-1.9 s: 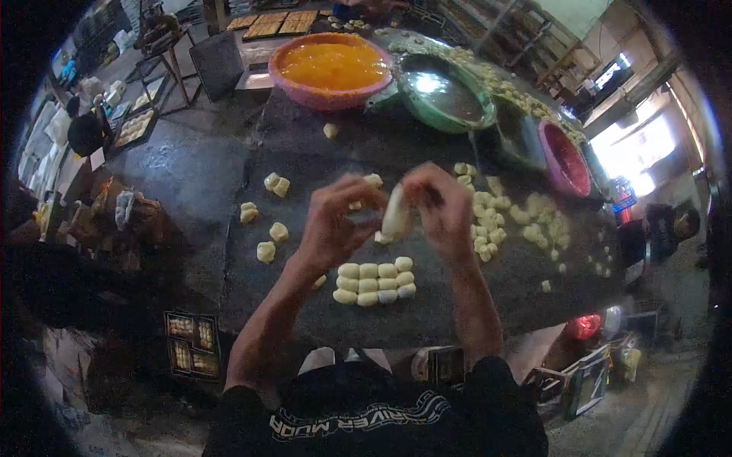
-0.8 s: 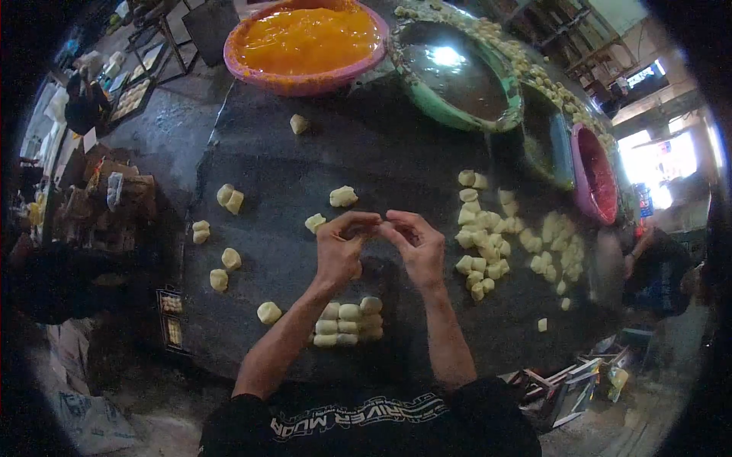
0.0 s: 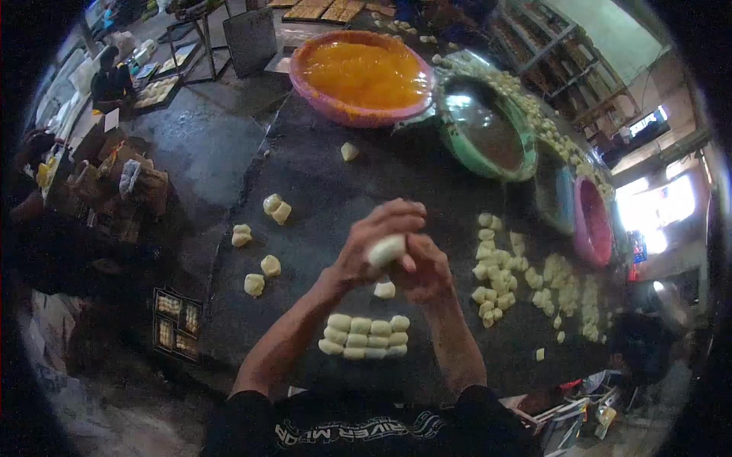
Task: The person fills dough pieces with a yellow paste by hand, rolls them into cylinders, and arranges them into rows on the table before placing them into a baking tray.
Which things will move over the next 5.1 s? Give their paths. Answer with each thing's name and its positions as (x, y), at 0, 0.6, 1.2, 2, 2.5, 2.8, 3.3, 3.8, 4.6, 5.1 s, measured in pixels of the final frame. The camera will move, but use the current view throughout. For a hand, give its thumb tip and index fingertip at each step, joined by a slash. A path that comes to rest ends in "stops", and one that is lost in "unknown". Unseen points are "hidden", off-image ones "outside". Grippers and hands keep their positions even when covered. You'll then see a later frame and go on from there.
pale dough piece: (387, 249) (397, 99) (425, 274) (415, 306) (409, 288) (403, 278) (395, 264) stops
pale dough piece: (384, 290) (384, 290) (384, 290) (384, 290) (384, 290) (384, 290) (384, 290) (412, 289) (415, 288) (431, 247)
left hand: (411, 259)/(416, 222) (371, 208)/(369, 207) (402, 279)/(410, 274) (388, 321)/(404, 315) (419, 291)/(419, 283) (405, 267)/(410, 262) (349, 275)/(362, 270) (353, 249)/(356, 237) (361, 254)/(360, 242) (455, 270)/(450, 251)
right hand: (405, 236)/(386, 240) (411, 90)/(398, 100) (432, 284)/(433, 275) (426, 305)/(415, 306) (416, 283)/(419, 275) (420, 265)/(420, 257) (392, 270)/(392, 251) (406, 294)/(419, 275) (422, 297)/(424, 285) (463, 255)/(448, 255)

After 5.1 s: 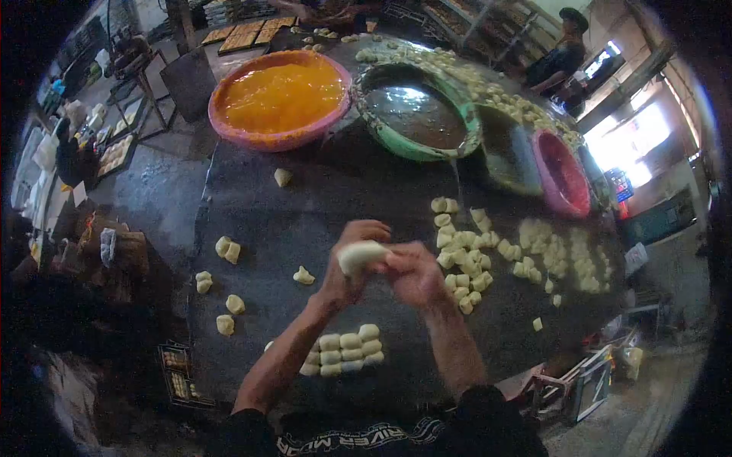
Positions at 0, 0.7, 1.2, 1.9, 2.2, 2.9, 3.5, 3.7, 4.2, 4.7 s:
pale dough piece: (361, 256) (392, 237) (316, 304) (323, 331) (356, 286) stops
pale dough piece: (282, 177) (282, 177) (282, 177) (282, 177) (282, 177) (282, 177) (268, 210) (283, 260) (273, 122) (344, 246)
left hand: (391, 273)/(386, 254) (378, 241)/(386, 235) (302, 312)/(310, 300) (315, 354)/(316, 336) (353, 299)/(360, 290) (326, 298)/(333, 292) (244, 265)/(239, 250) (283, 255)/(277, 218) (259, 220)/(262, 218) (315, 251)/(328, 244)
right hand: (392, 257)/(377, 260) (418, 208)/(395, 221) (319, 346)/(333, 334) (341, 363)/(337, 352) (364, 301)/(363, 299) (365, 289)/(362, 276) (259, 216)/(267, 208) (272, 255)/(270, 257) (270, 112)/(280, 111) (344, 264)/(344, 247)

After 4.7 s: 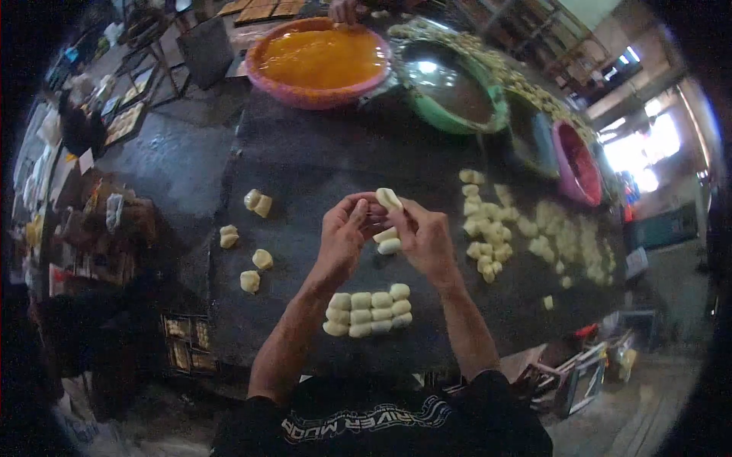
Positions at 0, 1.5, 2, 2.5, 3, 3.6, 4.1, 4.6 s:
pale dough piece: (389, 200) hidden (407, 213) stops
pale dough piece: (263, 206) (263, 206) (352, 209) (453, 216) (472, 174) (524, 154) (438, 207) (265, 321)
pale dough piece: (253, 199) (253, 199) (266, 204) (291, 208) (318, 212) stops
left hand: (367, 199)/(377, 194) (404, 213)/(409, 207) (258, 202)/(266, 177) (342, 211)/(334, 200) (496, 185)/(489, 169) (495, 189)/(492, 183) (431, 206)/(433, 192) (255, 322)/(246, 306)
right hand: (398, 212)/(396, 197) (412, 213)/(409, 209) (306, 208)/(304, 193) (463, 221)/(461, 211) (498, 186)/(485, 182) (542, 139)/(527, 144) (455, 205)/(446, 204) (260, 319)/(252, 315)

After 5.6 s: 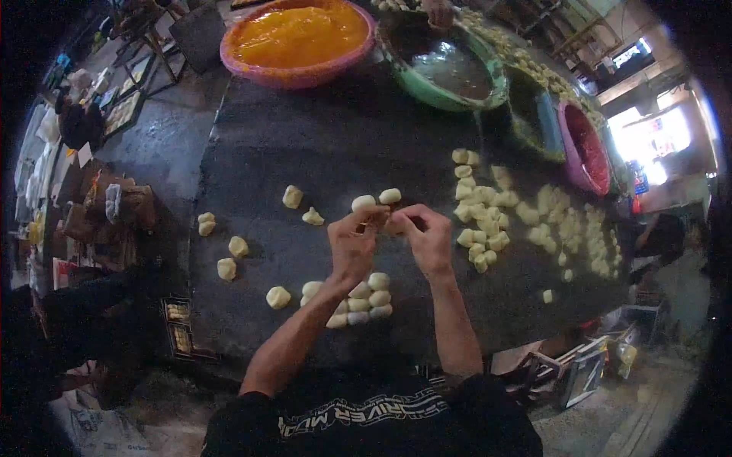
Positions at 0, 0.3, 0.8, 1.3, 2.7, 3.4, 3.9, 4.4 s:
pale dough piece: (372, 216) (393, 204) stops
pale dough piece: (293, 197) (293, 197) (288, 198) (299, 214) (357, 165) (283, 277) (370, 312) (396, 241)
left hand: (383, 219)/(387, 211) (385, 201)/(391, 188) (268, 235)/(272, 236) (224, 224)/(234, 206) (310, 180)/(325, 169) (279, 256)/(296, 236) (323, 310)/(334, 308) (402, 245)/(405, 231)
right hand: (396, 221)/(393, 215) (404, 212)/(405, 201) (278, 206)/(281, 192) (295, 224)/(293, 211) (361, 171)/(357, 169) (276, 330)/(292, 324) (366, 299)/(355, 297) (403, 235)/(396, 224)

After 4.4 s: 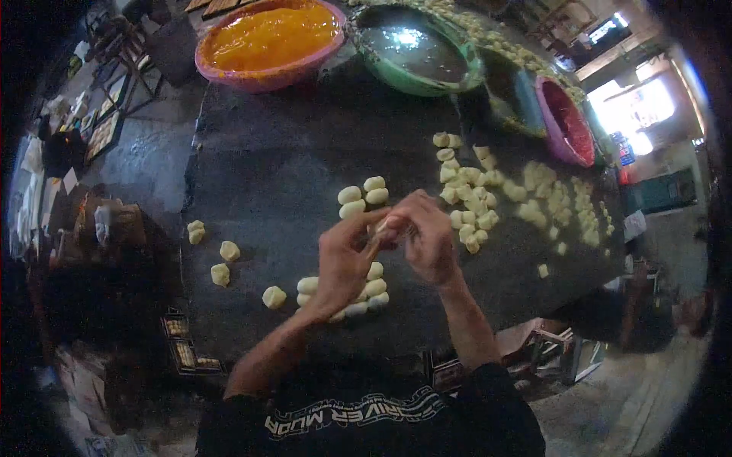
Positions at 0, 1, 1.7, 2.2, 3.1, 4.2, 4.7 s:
pale dough piece: hidden (360, 211) (349, 229) stops
pale dough piece: (376, 197) (375, 205) (351, 223) stops
pale dough piece: (229, 251) (229, 251) (233, 236) (274, 179) (350, 186) (399, 204) (399, 198)
left hand: (390, 228)/(391, 214) (358, 226)/(354, 182) (218, 266)/(209, 256) (294, 171)/(293, 143) (314, 196)/(333, 187) (391, 194)/(393, 192) (402, 186)/(405, 180)
right hand: (390, 219)/(381, 208) (380, 225)/(358, 185) (227, 243)/(224, 233) (308, 151)/(290, 165) (344, 210)/(344, 190) (410, 221)/(408, 211) (413, 189)/(412, 179)

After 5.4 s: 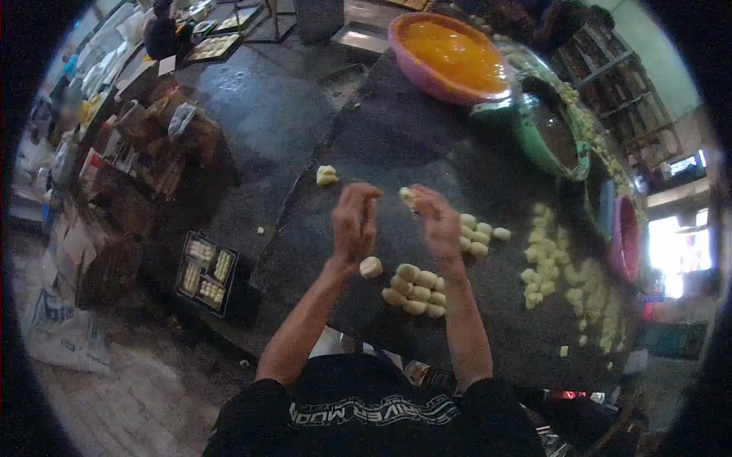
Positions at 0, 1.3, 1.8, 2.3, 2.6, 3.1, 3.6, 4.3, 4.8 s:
pale dough piece: (408, 198) (476, 205) (489, 242) (511, 275) (516, 254) (508, 248) (501, 243) stops
pale dough piece: (371, 267) (371, 267) (371, 267) (371, 267) (371, 267) (371, 267) (413, 251) (479, 225) (444, 74)
lumpy dough piece: (326, 175) (326, 175) (326, 175) (326, 175) (326, 175) (326, 175) (330, 173) (395, 182) (395, 182)
left hand: (376, 200)/(378, 193) (455, 197)/(462, 197) (494, 226)/(496, 219) (488, 274)/(510, 262) (515, 246)/(513, 244) (512, 237)/(516, 235) (324, 177)/(324, 161) (493, 240)/(498, 203) (448, 183)/(440, 184)
right hand: (408, 207)/(407, 196) (491, 214)/(484, 211) (486, 292)/(505, 274) (520, 269)/(513, 267) (520, 267)/(524, 262) (517, 243)/(520, 239) (363, 267)/(366, 260) (482, 241)/(468, 225) (438, 71)/(439, 75)

